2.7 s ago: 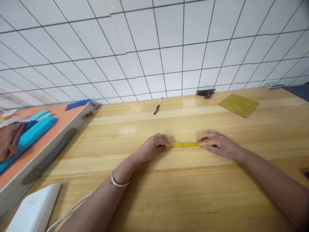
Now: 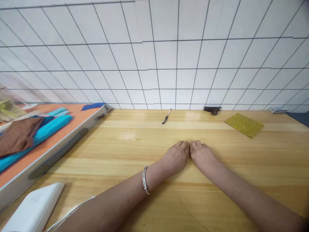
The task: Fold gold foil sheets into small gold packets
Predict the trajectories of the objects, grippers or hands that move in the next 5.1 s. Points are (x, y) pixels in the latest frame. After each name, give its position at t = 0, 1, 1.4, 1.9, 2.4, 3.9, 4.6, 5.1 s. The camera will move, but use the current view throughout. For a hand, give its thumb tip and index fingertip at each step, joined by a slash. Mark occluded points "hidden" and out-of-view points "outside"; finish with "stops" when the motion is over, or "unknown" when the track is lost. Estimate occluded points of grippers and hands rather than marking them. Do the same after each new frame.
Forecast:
folded gold foil strip: hidden (193, 146) (194, 145) (194, 145) (194, 146) (193, 155) (195, 161) (191, 168)
left hand: (188, 155)/(190, 151) (181, 150)/(186, 148) (181, 151)/(186, 144) (191, 160)/(195, 146) (189, 152)/(194, 144) (185, 156)/(185, 155) (190, 159)/(185, 161) (189, 167)/(186, 169)
right hand: (195, 152)/(192, 150) (212, 154)/(204, 147) (215, 154)/(204, 145) (199, 159)/(195, 144) (200, 154)/(194, 143) (204, 158)/(204, 160) (203, 163)/(204, 164) (204, 165)/(200, 165)

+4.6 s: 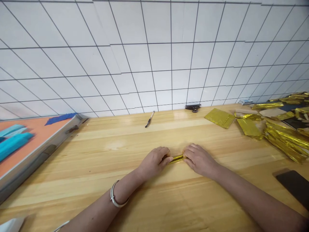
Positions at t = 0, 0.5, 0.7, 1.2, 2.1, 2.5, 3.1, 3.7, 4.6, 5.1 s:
folded gold foil strip: (177, 159) (174, 166) (175, 170) (176, 159) (175, 159) (174, 158) (174, 157) (175, 159) (177, 161) (179, 160)
left hand: (171, 158)/(168, 161) (172, 166)/(169, 168) (171, 168)/(169, 170) (171, 160)/(173, 163) (169, 158)/(174, 158) (170, 163)/(173, 154) (170, 159)/(172, 155) (174, 157)/(174, 157) (168, 157)/(171, 161) (167, 164)/(170, 165)
right hand: (185, 159)/(186, 160) (186, 160)/(183, 161) (185, 161)/(182, 161) (185, 160)/(182, 160) (182, 159)/(179, 156) (184, 156)/(180, 153) (184, 156)/(179, 153) (183, 160)/(178, 153) (185, 157)/(185, 160) (188, 164)/(187, 160)

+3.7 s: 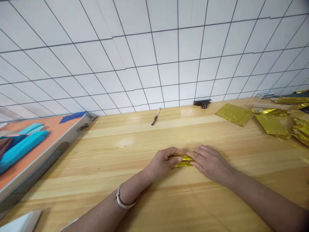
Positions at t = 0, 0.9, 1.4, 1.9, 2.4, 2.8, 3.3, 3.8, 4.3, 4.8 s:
folded gold foil strip: (185, 160) (187, 162) (189, 161) (188, 160) (187, 158) (186, 159) (187, 162) (189, 159) (186, 156) (185, 152)
left hand: (184, 159)/(184, 158) (177, 158)/(181, 161) (176, 166)/(179, 166) (175, 161)/(176, 166) (174, 157)/(177, 159) (172, 157)/(175, 156) (174, 158)/(175, 161) (180, 161)/(181, 165) (169, 156)/(175, 158) (163, 153)/(170, 154)
right hand: (194, 161)/(188, 154) (196, 158)/(196, 162) (200, 166)/(198, 162) (201, 160)/(199, 165) (200, 157)/(198, 159) (199, 157)/(199, 158) (199, 161)/(200, 163) (192, 160)/(196, 166) (198, 157)/(197, 160) (200, 156)/(194, 154)

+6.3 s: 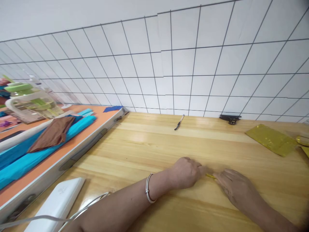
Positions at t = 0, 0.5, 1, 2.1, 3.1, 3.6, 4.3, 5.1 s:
folded gold foil strip: (210, 175) (208, 171) (209, 166) (205, 173) (216, 159) (212, 162) (208, 162) (211, 164)
left hand: (197, 175)/(205, 173) (190, 167)/(196, 167) (199, 162)/(204, 161) (203, 173)/(204, 175) (210, 172)/(212, 167) (205, 168)/(204, 164) (201, 169)/(199, 167) (203, 170)/(203, 169)
right hand: (220, 180)/(217, 182) (220, 177)/(217, 178) (223, 175)/(214, 166) (212, 176)/(210, 179) (218, 159)/(215, 155) (215, 164)/(211, 165) (213, 165)/(207, 165) (212, 165)/(209, 158)

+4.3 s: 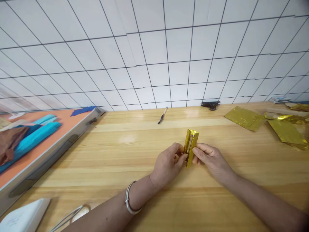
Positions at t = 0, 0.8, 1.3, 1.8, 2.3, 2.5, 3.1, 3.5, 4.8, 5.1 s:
left hand: (184, 156)/(183, 154) (187, 156)/(187, 156) (189, 156)/(186, 155) (185, 156)/(185, 143) (181, 154)/(185, 135) (184, 157)/(191, 141) (186, 157)/(193, 141) (188, 155)/(193, 143) (184, 155)/(192, 146) (185, 154)/(185, 138)
right hand: (195, 149)/(190, 151) (194, 150)/(191, 144) (197, 151)/(194, 153) (197, 153)/(194, 155) (196, 154)/(198, 159) (196, 155)/(199, 160) (194, 157)/(198, 161) (194, 158)/(196, 162) (198, 151)/(197, 138) (200, 147)/(197, 142)

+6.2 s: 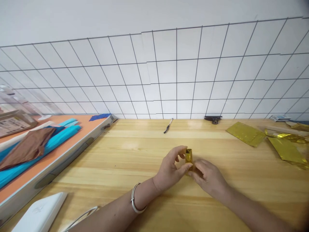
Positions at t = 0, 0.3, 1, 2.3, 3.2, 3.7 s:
folded gold foil strip: (189, 159) (189, 159) (193, 165) (193, 164) (195, 167) (194, 170)
left hand: (189, 165)/(187, 149) (188, 164)/(188, 151) (191, 165)/(194, 153) (190, 164)/(194, 151) (190, 165)/(198, 157) (189, 166)/(197, 165)
right hand: (191, 171)/(194, 173) (191, 172)/(193, 172) (202, 163)/(198, 152) (202, 162)/(199, 156) (200, 162)/(200, 154) (200, 169)/(197, 164)

